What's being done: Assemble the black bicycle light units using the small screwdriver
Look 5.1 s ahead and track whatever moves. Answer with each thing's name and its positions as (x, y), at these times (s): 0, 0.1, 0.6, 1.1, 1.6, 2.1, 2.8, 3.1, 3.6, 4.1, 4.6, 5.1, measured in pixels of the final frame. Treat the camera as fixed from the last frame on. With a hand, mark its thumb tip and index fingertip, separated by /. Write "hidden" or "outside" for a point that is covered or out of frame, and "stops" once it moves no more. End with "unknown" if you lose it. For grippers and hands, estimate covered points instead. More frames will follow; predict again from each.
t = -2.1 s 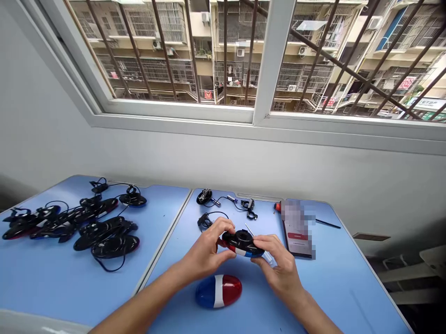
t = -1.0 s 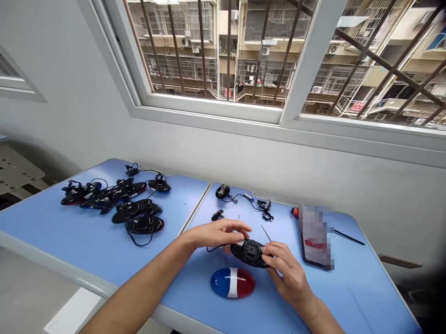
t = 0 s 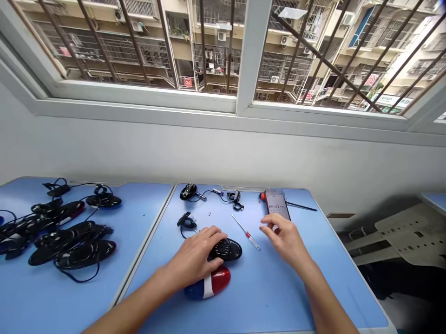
black oval bicycle light unit with cable: (224, 250) (224, 250) (226, 252) (227, 247) (233, 254) (232, 256) (230, 257) stops
tiny metal screw: hidden hidden hidden hidden (200, 228) (200, 224) (247, 254) (246, 253) (244, 253) (244, 251) (247, 251) hidden
left hand: (215, 258)/(228, 240) (216, 258)/(227, 240) (217, 260)/(231, 243) (225, 262)/(228, 244) (232, 268)/(234, 243) (226, 267)/(233, 245) (224, 268)/(233, 249) (225, 267)/(232, 249) (224, 267)/(233, 247) stops
right hand: (262, 224)/(260, 225) (255, 234)/(252, 232) (255, 245)/(250, 243) (253, 238)/(252, 239) (203, 223)/(204, 225) (205, 222)/(202, 224) (249, 252)/(247, 257) (249, 253)/(247, 258) (248, 251)/(245, 259) (248, 251)/(246, 258) (250, 250)/(247, 256) (248, 250)/(248, 261)

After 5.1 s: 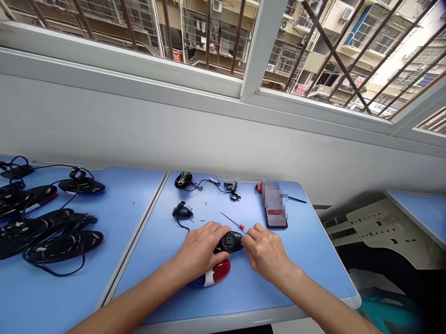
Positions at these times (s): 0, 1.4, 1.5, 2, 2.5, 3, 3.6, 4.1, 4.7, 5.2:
small screwdriver with red and clear handle: (240, 225) (240, 225) (240, 225) (240, 225) (263, 214) (260, 220) (257, 222) (256, 224) (255, 225) (257, 227)
right hand: (247, 239)/(247, 248) (249, 246)/(244, 245) (247, 240)/(243, 240) (251, 232)/(250, 228) (279, 207)/(277, 209) (267, 212)/(264, 213) (264, 215)/(261, 216) (254, 221)/(258, 218) (250, 225)/(254, 226) (248, 224)/(253, 231)

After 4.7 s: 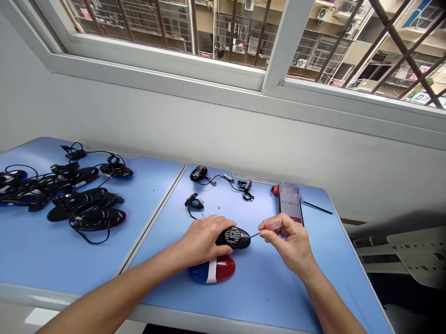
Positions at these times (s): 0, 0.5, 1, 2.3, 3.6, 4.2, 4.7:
small screwdriver with red and clear handle: (266, 230) (267, 233) (263, 230) (269, 230) (259, 231) (260, 234) (263, 239)
right hand: (260, 229)/(265, 231) (258, 228)/(263, 236) (257, 229)/(260, 236) (275, 222)/(269, 218) (266, 230)/(267, 231) (264, 228)/(277, 229) (270, 236)/(268, 234)

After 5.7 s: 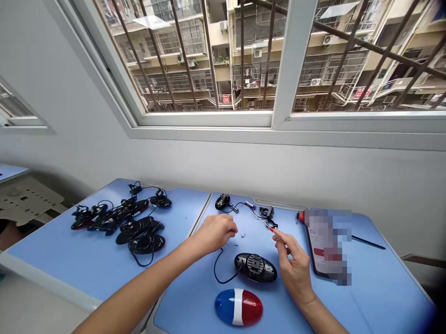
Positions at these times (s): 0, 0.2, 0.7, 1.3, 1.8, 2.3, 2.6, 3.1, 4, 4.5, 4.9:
black oval bicycle light unit with cable: (256, 267) (256, 267) (256, 267) (255, 271) (250, 268) (254, 279) (254, 279) (254, 279) (254, 279) (254, 279) (252, 274)
small screwdriver with red and clear handle: (271, 229) (268, 229) (267, 230) (264, 239) (253, 254) (275, 235) (283, 231) (292, 231) (313, 258) hidden hidden
tiny metal screw: hidden hidden hidden (235, 271) (241, 268) (248, 264) (252, 262) (239, 261) (277, 277) (277, 273) (279, 261)
left hand: (231, 231)/(235, 236) (227, 239)/(231, 243) (219, 243)/(227, 248) (228, 283)/(233, 290) (242, 269)/(248, 276) (232, 263)/(237, 269) (242, 276)/(247, 283) (233, 263)/(235, 270) (284, 278)/(273, 269) (279, 270)/(275, 261) (264, 277)/(259, 264)
right hand: (278, 241)/(271, 230) (277, 241)/(270, 231) (276, 241)/(269, 231) (272, 252)/(263, 239) (261, 268)/(251, 254) (286, 245)/(277, 232) (295, 241)/(289, 231) (300, 238)/(296, 231) (319, 269)/(317, 263) (284, 277)/(279, 277) (285, 265)/(277, 261)

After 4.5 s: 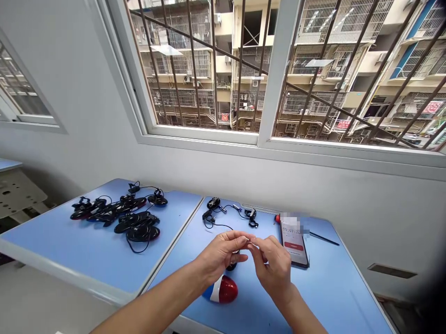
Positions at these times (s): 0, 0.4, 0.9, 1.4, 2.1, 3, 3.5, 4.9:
black oval bicycle light unit with cable: (232, 260) (232, 250) (231, 252) (226, 251) stops
small screwdriver with red and clear handle: hidden hidden hidden hidden hidden hidden (257, 236) (244, 237)
tiny metal screw: (249, 242) (252, 236) (248, 240) (242, 249) (237, 249) (237, 251) hidden hidden
left hand: (250, 237)/(249, 238) (241, 253)/(238, 245) (226, 260)/(237, 248) (217, 258)/(233, 247) stops
right hand: (254, 245)/(249, 242) (256, 239)/(251, 237) (250, 240)/(247, 243) (244, 249)/(242, 252) (243, 249)/(239, 253) (242, 251)/(238, 256) (266, 235)/(256, 225) (252, 238)/(247, 230)

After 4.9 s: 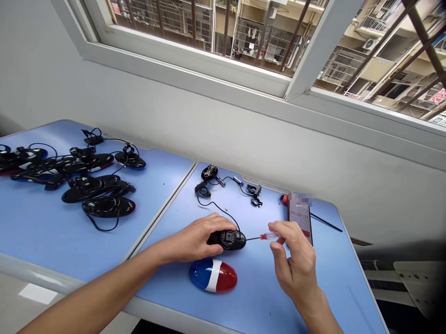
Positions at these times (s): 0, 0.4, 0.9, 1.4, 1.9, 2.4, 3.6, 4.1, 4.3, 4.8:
right hand: (274, 239)/(269, 227) (274, 236)/(270, 234) (276, 234)/(269, 232) (268, 232)/(265, 219) (271, 231)/(274, 242) (270, 230)/(272, 242) (274, 230)/(271, 232) (273, 233)/(270, 236) (276, 240)/(264, 240) (270, 241)/(265, 242)

